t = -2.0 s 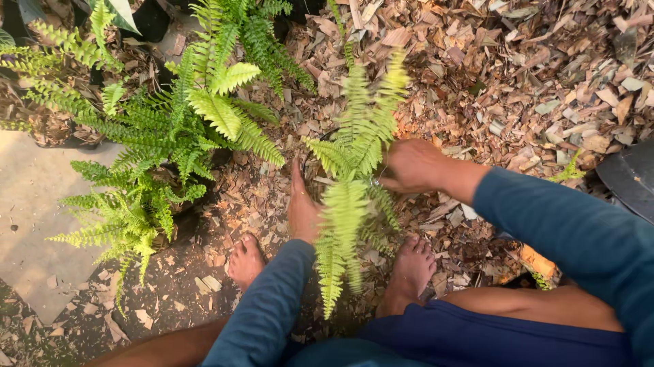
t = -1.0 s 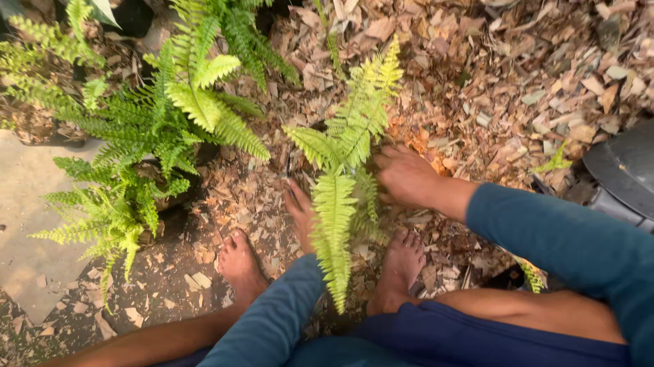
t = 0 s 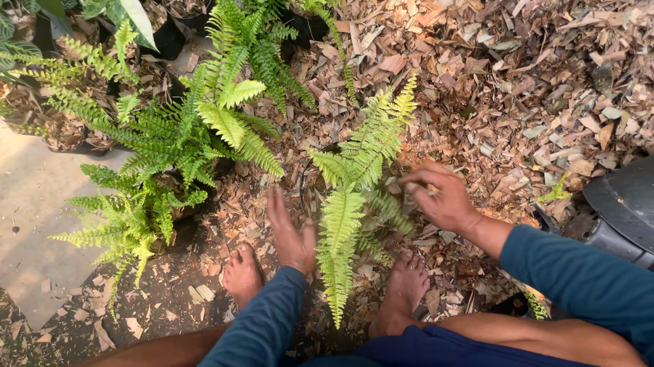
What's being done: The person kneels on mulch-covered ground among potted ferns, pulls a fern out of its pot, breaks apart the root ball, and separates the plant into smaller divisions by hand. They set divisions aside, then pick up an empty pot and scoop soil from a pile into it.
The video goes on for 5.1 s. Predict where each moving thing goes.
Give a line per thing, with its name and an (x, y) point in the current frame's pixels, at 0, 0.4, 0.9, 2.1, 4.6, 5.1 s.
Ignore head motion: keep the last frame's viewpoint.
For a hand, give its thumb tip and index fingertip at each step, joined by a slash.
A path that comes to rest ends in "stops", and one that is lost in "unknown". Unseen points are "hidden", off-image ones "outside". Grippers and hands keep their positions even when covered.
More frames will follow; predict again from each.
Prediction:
light green fern in black grow bag: (347, 183) (347, 183) (359, 190) (347, 192) outside hidden
left hand: (305, 221)/(278, 187) (350, 142)/(355, 123) (375, 117)/(376, 82) (311, 184)/(316, 176) outside outside
right hand: (415, 182)/(407, 175) (385, 184)/(386, 163) (384, 217)/(378, 206) (377, 213)/(400, 206) unknown

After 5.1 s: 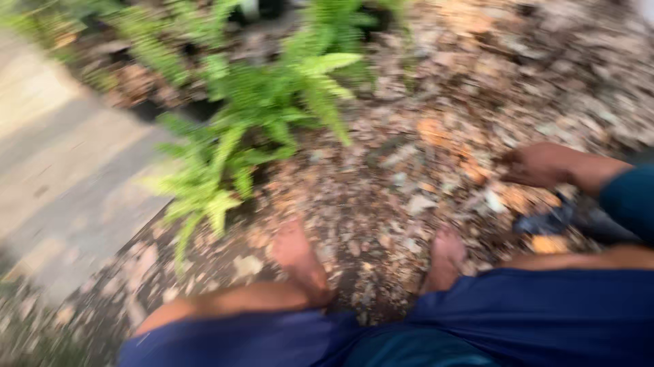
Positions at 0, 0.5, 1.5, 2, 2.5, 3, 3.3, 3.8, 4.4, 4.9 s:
black plastic pot with yellow husks inside: hidden outside outside (573, 71) outside outside outside outside outside hidden
small black plastic grow bag: (545, 219) (545, 219) (545, 219) (545, 219) (545, 219) (545, 219) (545, 219) (546, 218) (540, 160) (468, 111)
left hand: (105, 265)/(80, 274) (375, 229)/(363, 209) (481, 126)/(489, 85) (416, 128)/(422, 93) (411, 141)/(414, 115) (392, 182)/(395, 162) (393, 192)/(399, 172) (420, 171)/(426, 149) (590, 137)/(606, 91) (513, 94)/(511, 82)
right hand: (498, 181)/(496, 160) outside outside (560, 116)/(558, 115) (641, 127)/(648, 128) outside outside (592, 193)/(603, 183) (602, 100)/(601, 98) (535, 95)/(548, 81)

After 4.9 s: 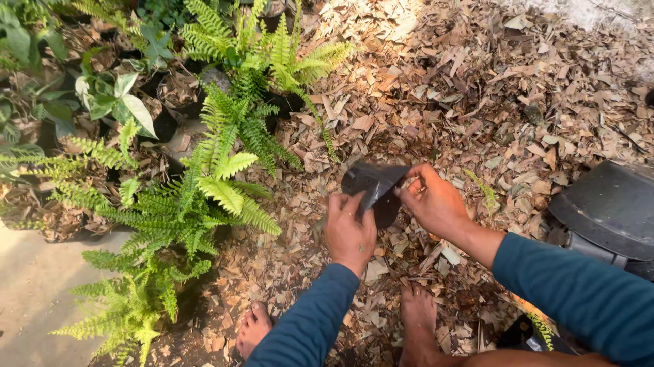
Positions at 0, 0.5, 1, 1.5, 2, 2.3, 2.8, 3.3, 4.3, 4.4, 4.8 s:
small black plastic grow bag: (374, 191) (375, 194) (387, 222) (396, 222) (392, 203) (389, 198) (388, 197) (382, 200) (389, 207) (389, 203) (384, 212)
left hand: (365, 206)/(362, 193) (363, 214)/(362, 196) (372, 206)/(372, 200) (378, 203)/(369, 195) (361, 203)/(362, 203) (363, 202)/(346, 200) (371, 217)/(367, 222) (355, 205)/(350, 198) (370, 213)/(363, 215) (371, 216)/(361, 214) (352, 227)/(349, 209)
right hand: (397, 195)/(414, 172) (407, 186)/(414, 162) (401, 203)/(394, 194) (392, 205)/(393, 198) (415, 192)/(421, 188) (411, 199)/(421, 195) (414, 189)/(424, 186) (413, 199)/(420, 197) (425, 201)/(428, 200) (424, 200)/(427, 198) (423, 206)/(428, 202)

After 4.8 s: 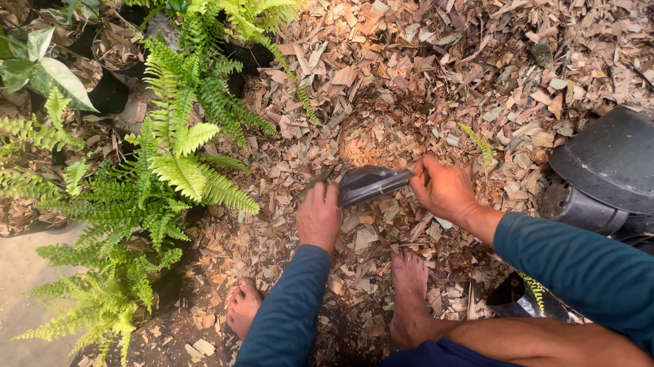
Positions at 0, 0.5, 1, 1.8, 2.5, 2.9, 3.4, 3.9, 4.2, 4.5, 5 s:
small black plastic grow bag: (372, 185) (368, 194) (364, 213) (283, 131) (312, 172) (325, 181) (326, 189) (323, 183) stops
handful of wood chips and dry leaves: hidden hidden hidden hidden (378, 141) (373, 179) (335, 175) (328, 175) (321, 178) (323, 178) (328, 177)
left hand: (336, 205)/(332, 185) (353, 193)/(348, 193) (337, 218)/(343, 208) (256, 149)/(253, 122) (293, 191)/(287, 170) (311, 196)/(301, 169) (323, 201)/(317, 177) (333, 199)/(317, 173) (325, 197)/(304, 167) (326, 199)/(308, 168) (326, 192)/(318, 173)
right hand: (415, 176)/(421, 171) (385, 208)/(385, 188) (390, 228)/(387, 226) (291, 196)/(282, 173) (394, 153)/(383, 132) (397, 194)/(369, 181) (351, 178)/(339, 174) (334, 187)/(334, 169) (334, 194)/(320, 178) (326, 198)/(323, 185) (381, 118)/(402, 82)

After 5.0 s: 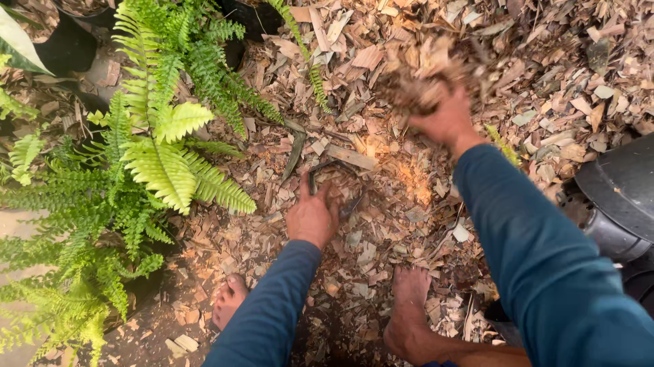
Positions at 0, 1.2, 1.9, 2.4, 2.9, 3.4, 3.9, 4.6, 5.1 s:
small black plastic grow bag: (335, 189) (333, 195) (330, 205) (325, 213) (329, 219) (328, 214) (334, 207) (325, 205) (322, 209)
handful of wood chips: hidden hidden (361, 154) (323, 199) (328, 209) (327, 210) (335, 206) hidden hidden
left hand: (337, 205)/(328, 180) (314, 214)/(327, 186) (310, 220)/(315, 186) (325, 221)/(324, 209) (330, 228)/(316, 195) (328, 237)/(307, 201) (314, 215)/(312, 196) (303, 215)/(311, 203) (301, 224)/(308, 196)
right hand: (406, 121)/(438, 79) (346, 143)/(335, 88) (370, 169)/(357, 144) (337, 210)/(328, 185) (345, 219)/(322, 197) (350, 229)/(333, 213) (366, 233)/(365, 219) (347, 203)/(344, 196) (320, 227)/(320, 220)

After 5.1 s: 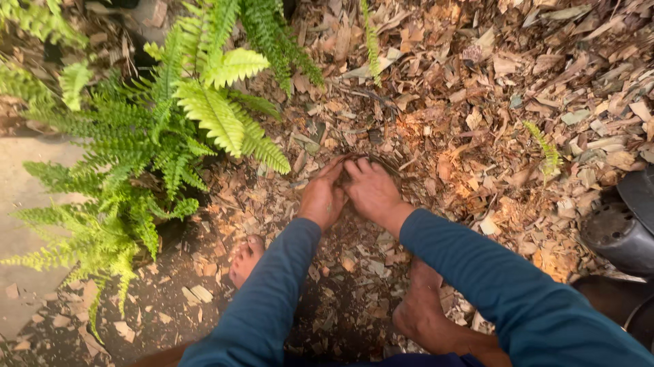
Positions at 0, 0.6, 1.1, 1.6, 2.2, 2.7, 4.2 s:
small black plastic grow bag: (358, 177) (366, 174) (368, 180) (368, 175) (367, 182) (368, 177) (373, 181)
left hand: (336, 189)/(346, 162) (345, 181)/(336, 167) (356, 200)/(359, 163) (348, 184)/(352, 162) (345, 205)/(349, 190) (353, 192)/(360, 173) (344, 191)/(332, 191)
right hand: (352, 195)/(352, 188) (383, 168)/(383, 153) (376, 230)/(364, 202) (363, 213)/(357, 190) (393, 214)/(383, 210) (387, 204)/(369, 190) (399, 207)/(393, 199)

